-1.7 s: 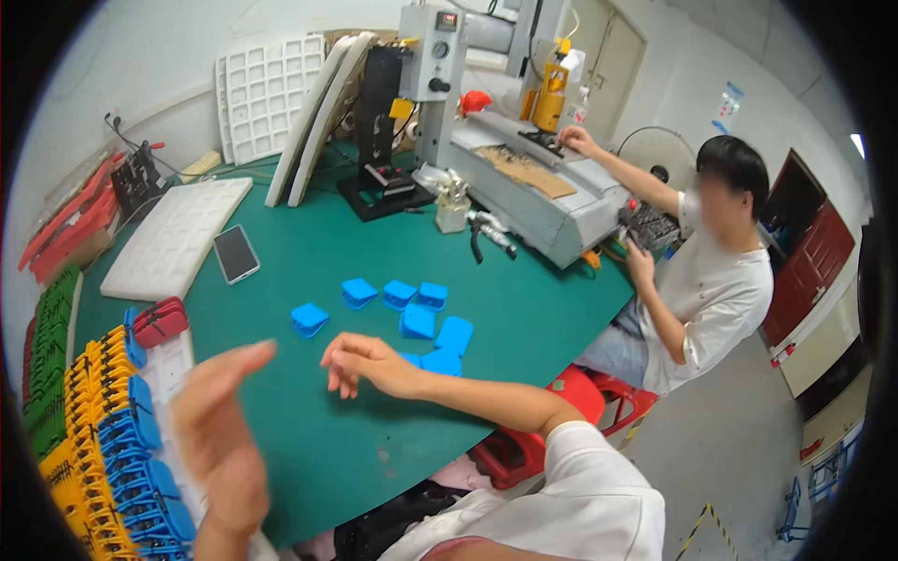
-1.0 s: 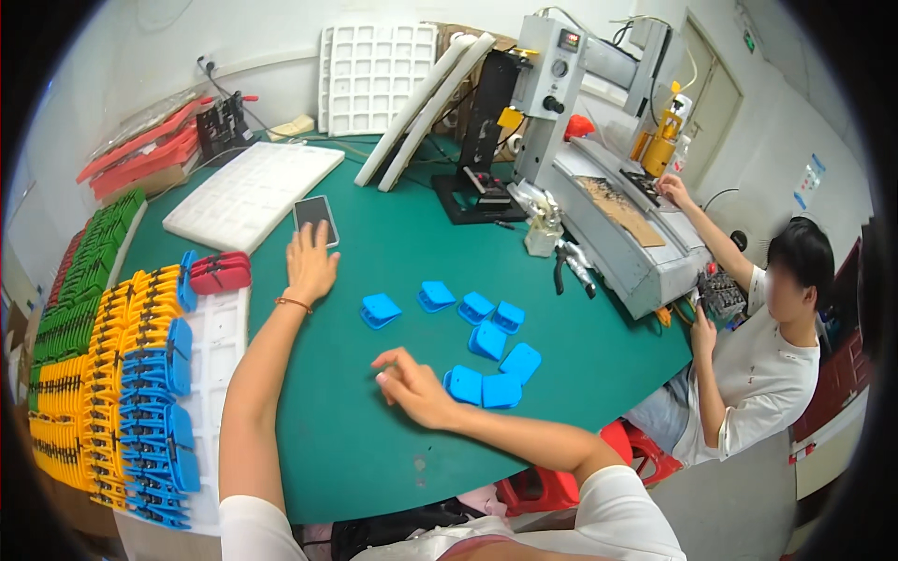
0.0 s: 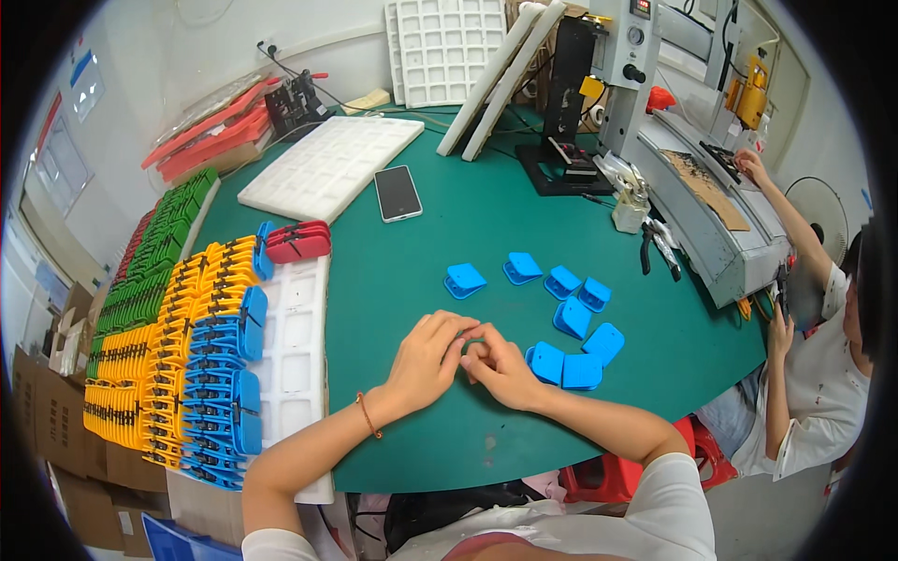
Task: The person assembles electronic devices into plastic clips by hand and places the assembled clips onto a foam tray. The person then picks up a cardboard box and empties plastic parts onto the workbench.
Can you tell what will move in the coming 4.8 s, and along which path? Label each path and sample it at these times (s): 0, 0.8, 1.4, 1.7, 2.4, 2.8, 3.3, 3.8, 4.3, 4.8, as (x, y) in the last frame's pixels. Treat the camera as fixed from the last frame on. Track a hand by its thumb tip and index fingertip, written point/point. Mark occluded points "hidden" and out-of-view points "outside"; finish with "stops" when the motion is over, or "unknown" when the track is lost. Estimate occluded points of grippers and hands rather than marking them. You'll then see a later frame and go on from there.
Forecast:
black round watch case: hidden hidden hidden (708, 330) (686, 343) (427, 406) (384, 380) (395, 374) stops
left hand: (461, 339)/(472, 321) (441, 338)/(455, 315) (446, 333)/(453, 305) (470, 320)/(473, 294) (470, 369)/(480, 345) (411, 372)/(445, 371) (377, 356)/(409, 355) (386, 361)/(419, 345) (395, 375)/(423, 342) (398, 381)/(421, 342)
right hand: (465, 358)/(463, 339) (460, 360)/(453, 338) (466, 366)/(456, 331) (485, 383)/(476, 328) (686, 359)/(711, 296) (457, 411)/(427, 331) (432, 394)/(416, 357) (426, 396)/(419, 371) stops

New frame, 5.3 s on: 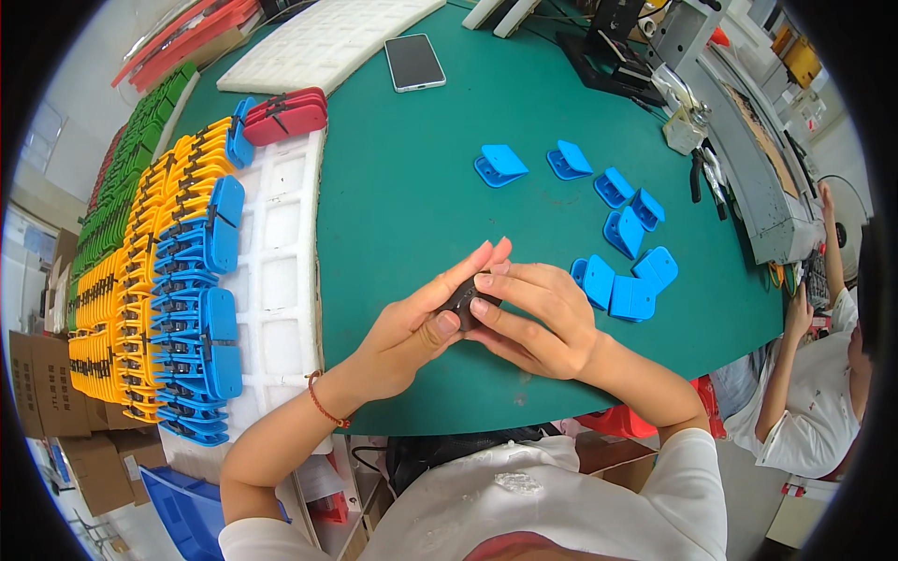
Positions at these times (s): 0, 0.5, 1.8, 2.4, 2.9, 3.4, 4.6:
black round watch case: (470, 302) (471, 305) (482, 337) (458, 301) (470, 310) (482, 321) (472, 346)
blue plastic clip: (593, 280) (593, 280) (593, 280) (593, 286) (558, 304) (512, 284) (458, 342)
blue plastic clip: (633, 297) (633, 297) (633, 297) (633, 297) (633, 297) hidden (511, 296)
left hand: (463, 313)/(486, 244) (467, 317)/(484, 282) (489, 352)/(481, 322) (461, 312)/(457, 264) (458, 297)/(451, 268) (476, 326)/(458, 294) (492, 354)/(472, 270)
right hand: (486, 326)/(484, 301) (487, 324)/(498, 288) (496, 347)/(508, 334) (603, 284)/(579, 273) (583, 336)/(586, 289) (558, 299)/(568, 268) (536, 307)/(535, 277)

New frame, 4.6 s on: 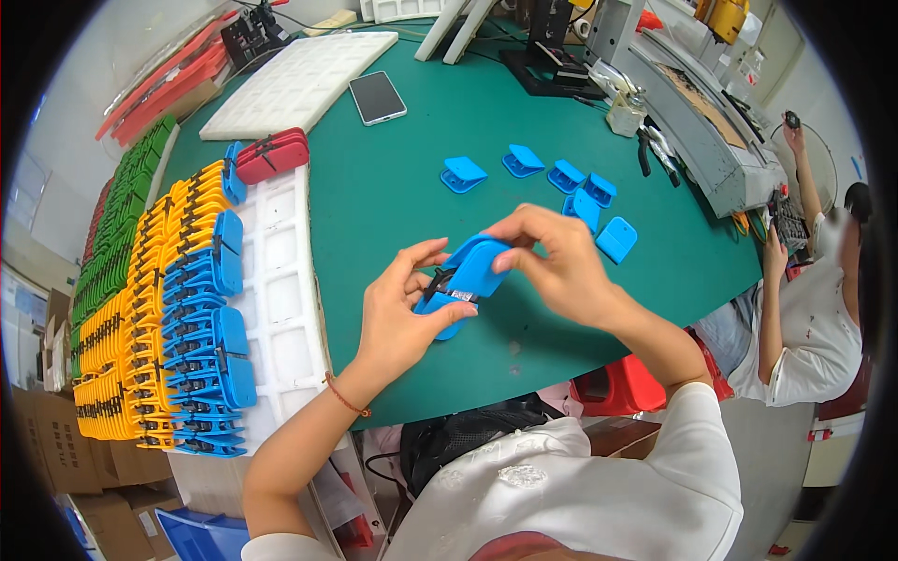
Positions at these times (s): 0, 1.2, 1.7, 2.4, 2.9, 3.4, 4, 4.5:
black round watch case: (449, 286) (269, 166) stops
blue plastic clip: (443, 311) hidden hidden (251, 178) stops
blue plastic clip: (480, 265) (294, 162) (284, 167) stops
left hand: (472, 310)/(444, 246) (275, 175)/(284, 136) (400, 137)/(413, 87) unknown
right hand: (498, 262)/(491, 239) (522, 247)/(514, 225) (527, 237)/(521, 214) (489, 272)/(482, 243) (486, 264)/(481, 235) stops

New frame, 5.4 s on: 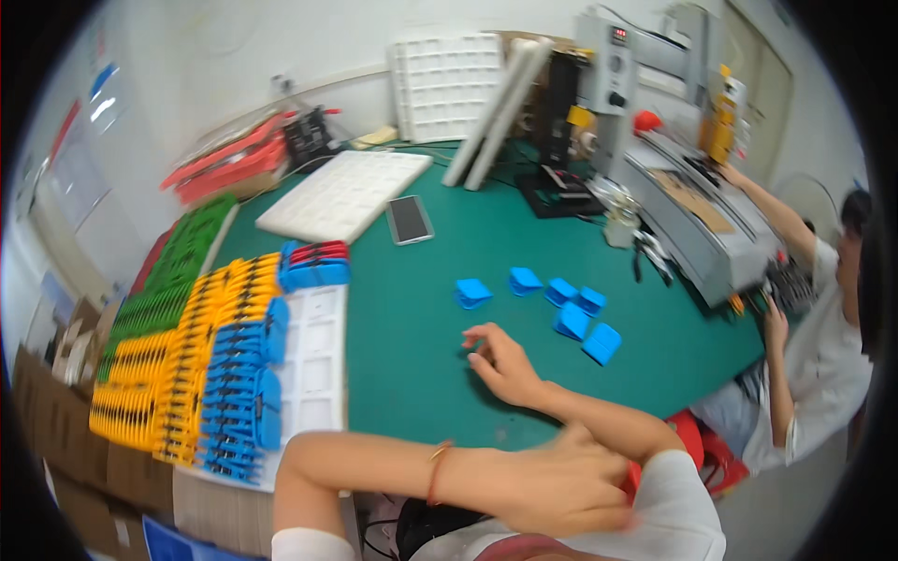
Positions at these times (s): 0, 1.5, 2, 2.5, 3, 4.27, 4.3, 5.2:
left hand: (616, 525)/(595, 499) (460, 358)/(463, 343) (459, 370)/(464, 354) (468, 440)/(473, 413) (477, 418)/(478, 402) (452, 405)/(455, 390) (432, 397)/(434, 388) (479, 345)/(477, 326)
right hand: (478, 358)/(473, 335) (485, 375)/(463, 356) (484, 379)/(463, 360) (490, 428)/(484, 405) (479, 446)/(466, 432) (528, 408)/(514, 383) (536, 398)/(518, 373) (636, 366)/(632, 342)

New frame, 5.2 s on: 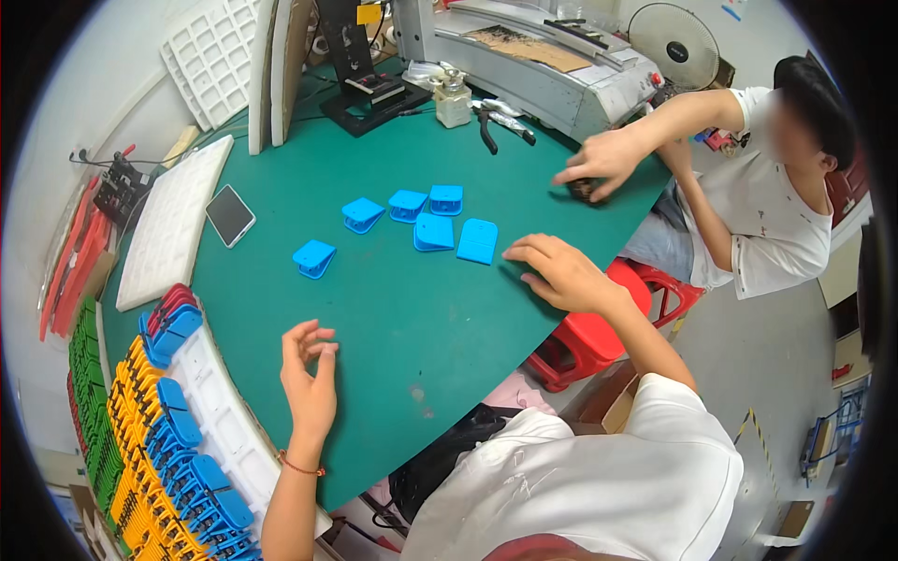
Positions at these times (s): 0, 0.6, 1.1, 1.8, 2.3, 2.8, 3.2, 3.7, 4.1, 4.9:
black round watch case: (588, 187) (515, 183) (262, 399) (253, 372) (259, 371) (260, 370) (258, 373) (259, 402) (307, 495) (367, 420)
left hand: (327, 347)/(314, 325) (324, 363)/(313, 339) (253, 363)/(286, 351) (257, 361)/(275, 333) (272, 366)/(284, 331) (280, 368)/(283, 330) unknown
right hand: (533, 277)/(515, 253) (513, 203)/(522, 140) (317, 397)/(259, 348) (316, 361)/(282, 348) (317, 368)/(287, 355) (316, 368)/(285, 355) (314, 370)/(282, 358) (316, 386)/(283, 381) (328, 481)/(304, 462) (399, 371)/(385, 351)

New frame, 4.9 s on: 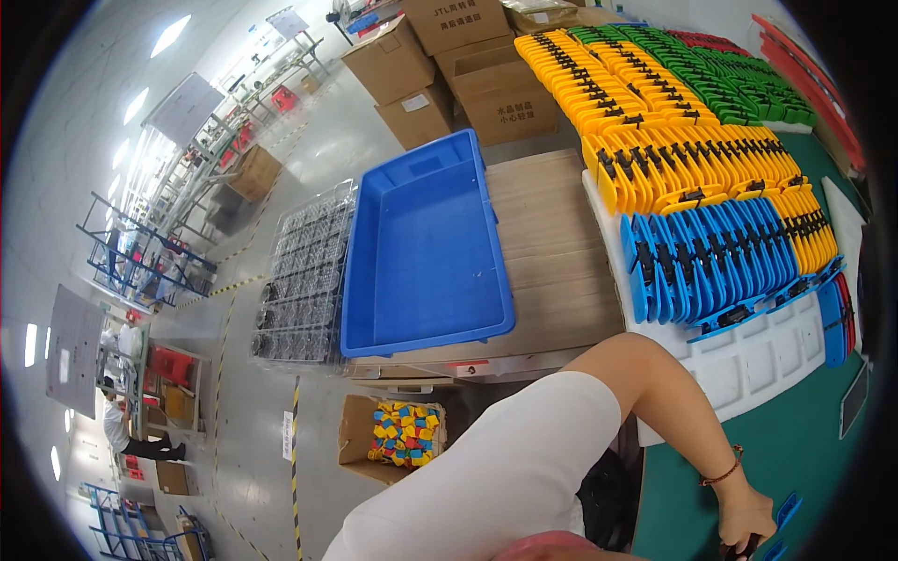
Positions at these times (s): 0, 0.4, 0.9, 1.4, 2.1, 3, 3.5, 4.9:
black round watch case: (741, 547) (750, 559) (793, 510) (806, 491) (807, 476) (771, 516) (769, 518) (786, 514)
blue plastic clip: hidden hidden hidden (799, 506) (778, 503) (745, 519) (739, 524) (760, 478)
blue plastic clip: (787, 509) (787, 509) (787, 509) (787, 509) (787, 509) (778, 533) (757, 544) (762, 519)
left hand: (729, 553)/(744, 545) (741, 556)/(755, 544) (796, 508)/(797, 505) (806, 493)/(810, 488) (803, 482)/(807, 473) (753, 539)/(766, 518) (750, 544)/(767, 520) (770, 526)/(788, 508)

